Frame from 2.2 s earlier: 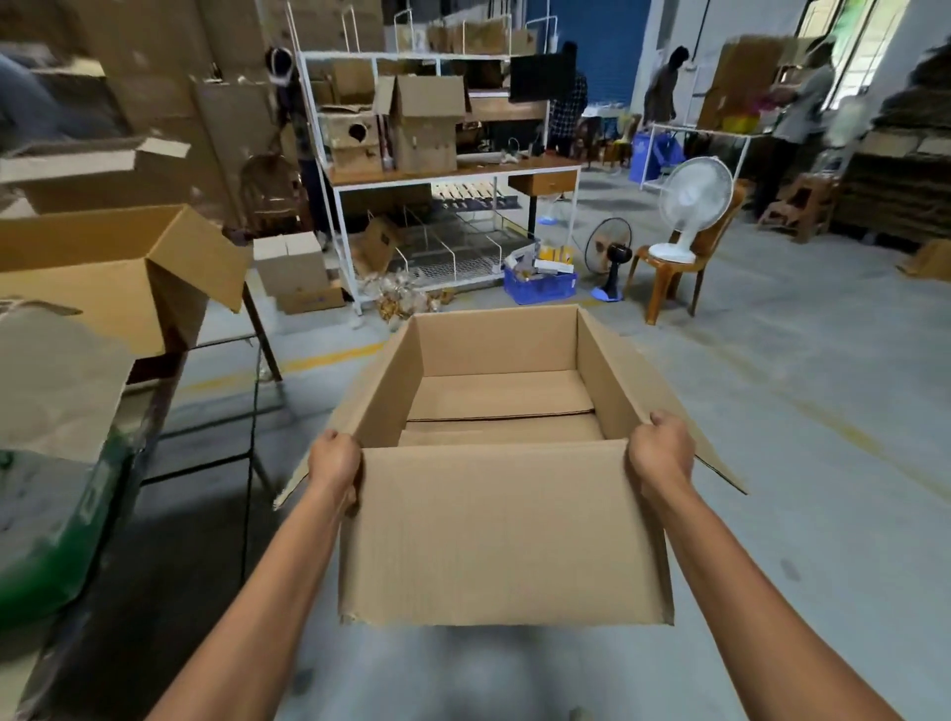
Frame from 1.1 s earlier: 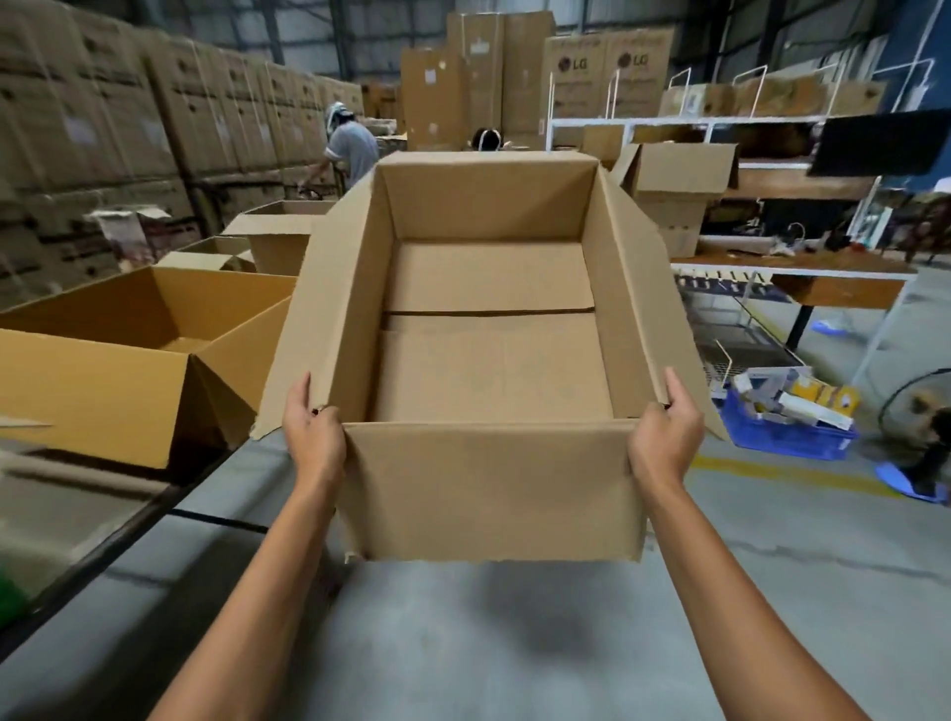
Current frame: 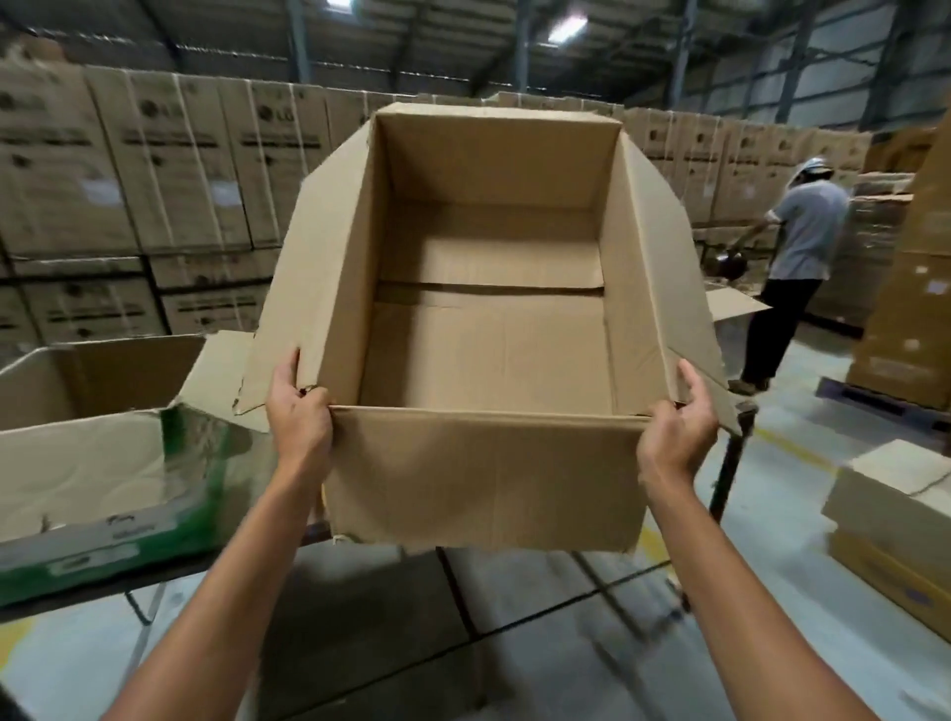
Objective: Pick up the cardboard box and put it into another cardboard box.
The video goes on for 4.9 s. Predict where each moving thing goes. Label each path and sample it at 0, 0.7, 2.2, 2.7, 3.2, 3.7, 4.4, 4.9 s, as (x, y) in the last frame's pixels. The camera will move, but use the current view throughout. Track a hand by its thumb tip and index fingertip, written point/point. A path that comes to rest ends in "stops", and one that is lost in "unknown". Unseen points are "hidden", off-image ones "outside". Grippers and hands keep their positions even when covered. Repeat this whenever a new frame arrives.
brown cardboard box with crosswise bottom seam: (487, 327) (451, 319) (482, 362) (495, 345) (491, 337) (466, 357) (469, 357) (489, 330)
left hand: (324, 400)/(295, 348) (344, 330)/(318, 311) (475, 392)/(460, 399) (515, 408)/(512, 391) (510, 353)/(491, 374) (390, 331)/(369, 312) (471, 367)/(461, 376) (474, 379)/(466, 398)
right hand: (663, 410)/(684, 363) (561, 303)/(559, 282) (507, 386)/(504, 392) (519, 388)/(510, 394) (510, 371)/(518, 387) (530, 313)/(532, 304) (478, 376)/(473, 381) (483, 376)/(486, 395)

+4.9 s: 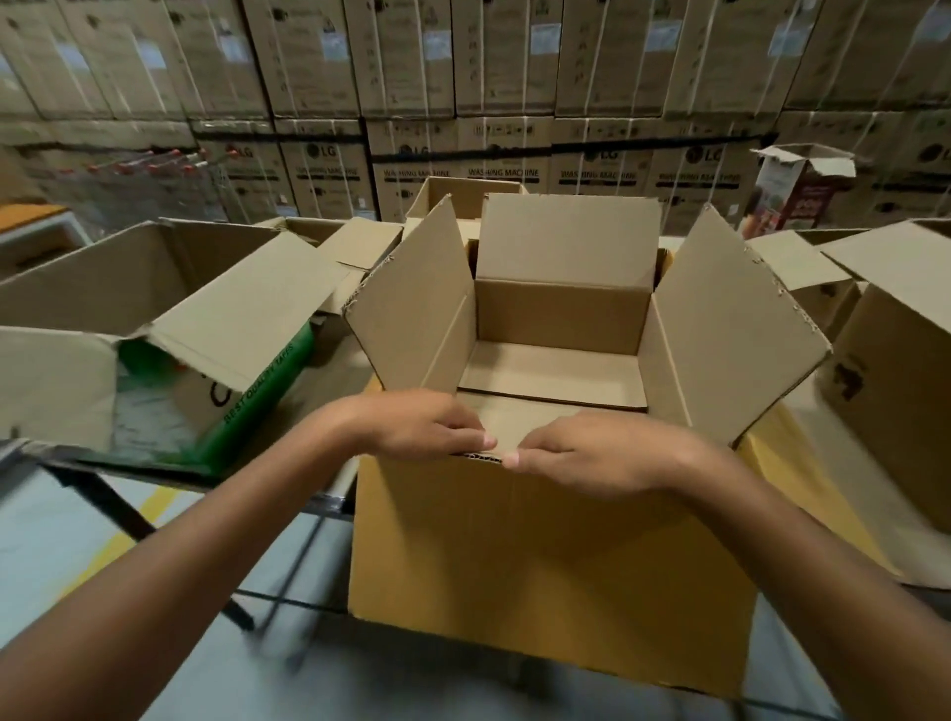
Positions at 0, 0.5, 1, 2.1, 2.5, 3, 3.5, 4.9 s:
brown cardboard box with crosswise bottom seam: (557, 349) (595, 329) stops
left hand: (497, 437)/(476, 462) (231, 541)/(215, 468) outside outside outside (11, 284)/(16, 273) (124, 234)/(129, 226) (348, 173)/(356, 168)
right hand: (497, 452)/(517, 469) (254, 575)/(251, 483) outside outside outside (58, 292)/(81, 277) (158, 245)/(175, 234) (355, 185)/(366, 181)

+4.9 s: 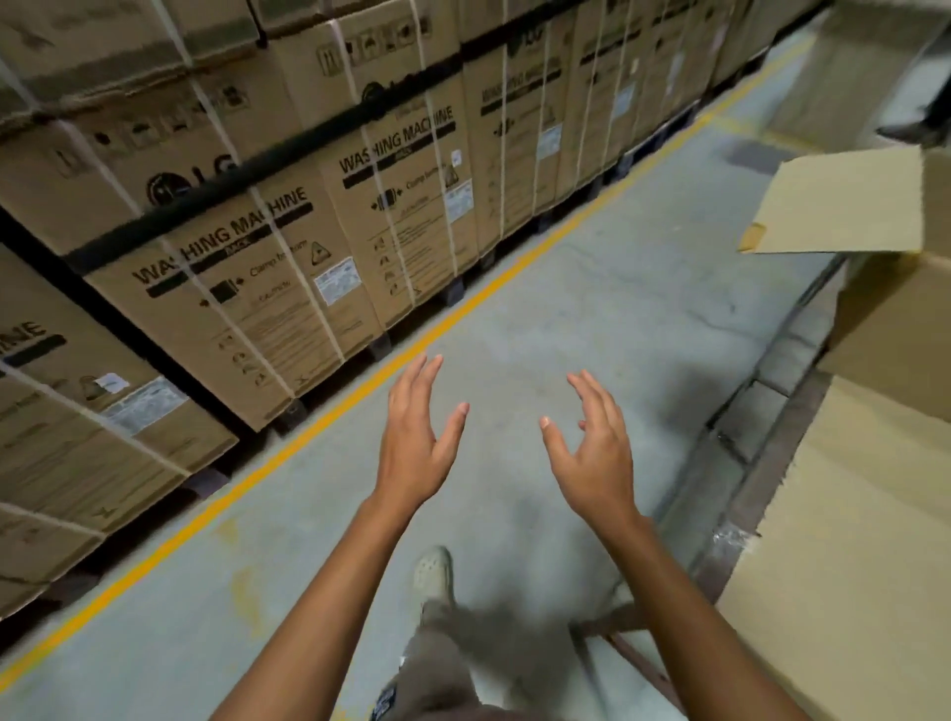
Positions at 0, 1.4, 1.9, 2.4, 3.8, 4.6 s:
brown cardboard box with taped flap corner: (892, 275) (892, 275) outside outside outside (484, 445)
left hand: (464, 401)/(441, 358) (925, 82)/outside outside/(949, 184) (906, 188)/(906, 204) outside (692, 342)/(709, 359)
right hand: (547, 422)/(570, 379) outside outside (930, 283)/(904, 326) (776, 139)/(819, 123) (289, 305)/(220, 319)

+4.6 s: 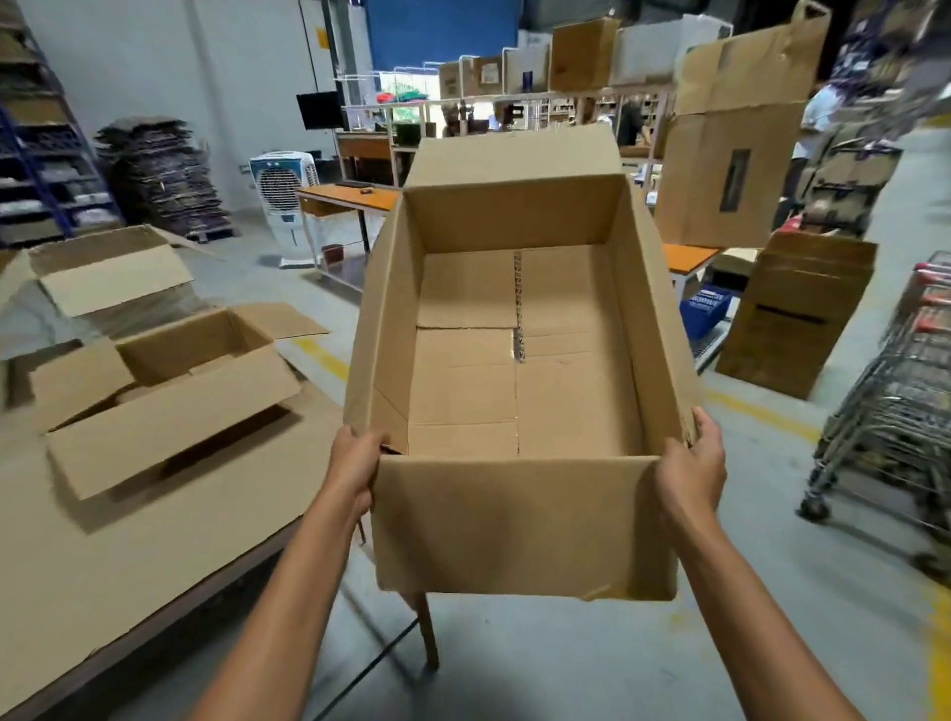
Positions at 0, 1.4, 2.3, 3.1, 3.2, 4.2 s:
brown cardboard box with taped flap corner: (517, 364) (469, 334) (374, 289) (303, 258) (294, 254) (152, 232)
left hand: (385, 441)/(381, 435) (422, 329)/(414, 331) (337, 296)/(320, 296) (274, 268)/(259, 267) (266, 265)/(250, 264) (136, 253)/(115, 249)
right hand: (677, 442)/(699, 405) (534, 314)/(535, 312) (417, 264)/(414, 261) (339, 241)/(334, 240) (330, 239)/(325, 238) (191, 231)/(182, 227)

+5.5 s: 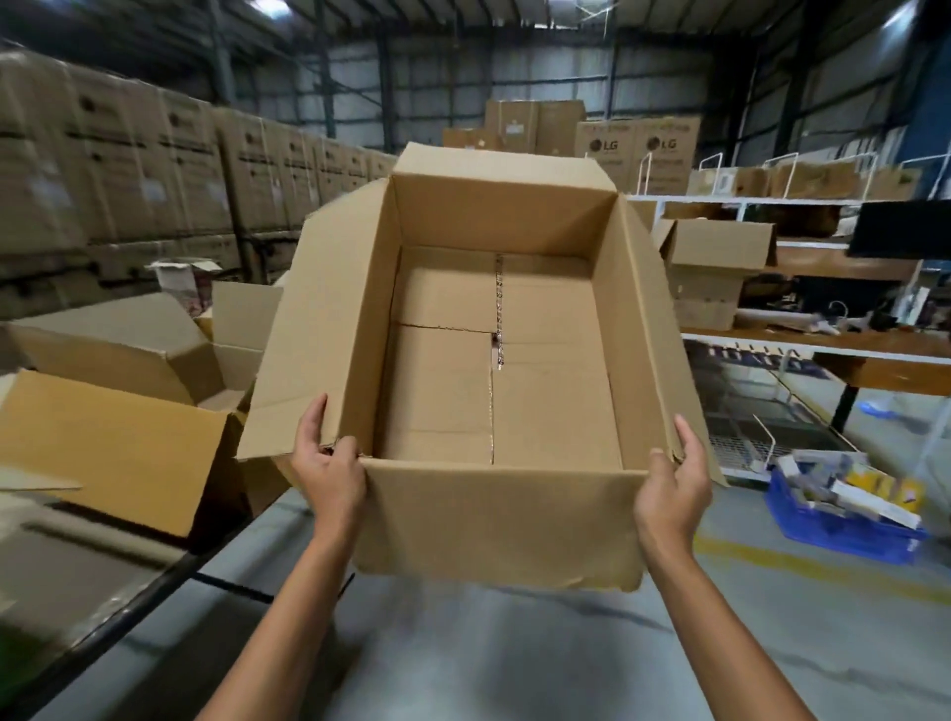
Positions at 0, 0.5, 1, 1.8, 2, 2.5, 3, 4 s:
brown cardboard box with taped flap corner: (490, 372) (418, 266) (364, 239) (262, 294) (261, 317) (285, 319) (305, 314) (257, 339)
left hand: (348, 446)/(323, 400) (305, 325)/(276, 290) (265, 298)/(231, 269) (156, 320)/(121, 316) (178, 367)/(155, 366) (243, 376)/(243, 390) (304, 357)/(283, 375) (160, 377)/(142, 383)
right hand: (659, 455)/(677, 419) (537, 310)/(545, 286) (451, 262)/(449, 241) (314, 267)/(305, 265) (315, 316)/(306, 323) (319, 340)/(317, 346) (323, 341)/(319, 356) (290, 314)/(279, 300)

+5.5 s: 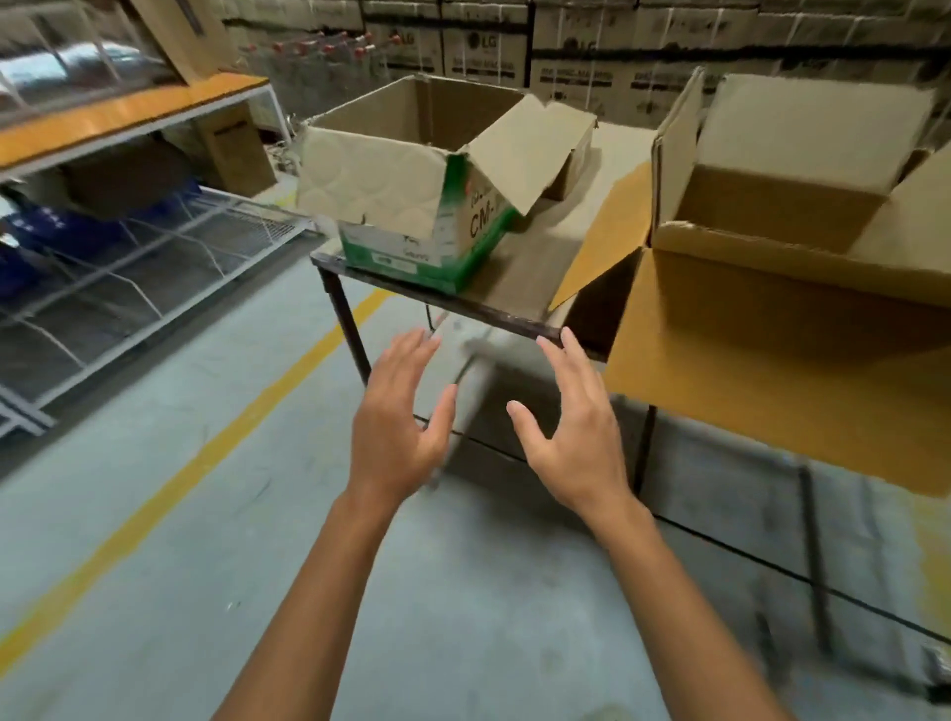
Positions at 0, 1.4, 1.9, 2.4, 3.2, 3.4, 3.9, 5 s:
small shallow brown cardboard box: (572, 152) (572, 152) (572, 152) (572, 152) (572, 152) (572, 152) (572, 152) (527, 204)
left hand: (448, 387)/(434, 339) (95, 330)/(83, 320) (106, 245)/(99, 235) (196, 174)/(195, 161) (330, 67)/(339, 60) (358, 61)/(367, 52) (431, 65)/(442, 54) (477, 116)/(493, 116)
right hand: (510, 403)/(538, 338) (188, 317)/(198, 294) (169, 244)/(184, 229) (243, 175)/(256, 164) (354, 79)/(365, 67) (371, 68)/(383, 56) (440, 92)/(450, 92) (436, 146)/(430, 155)

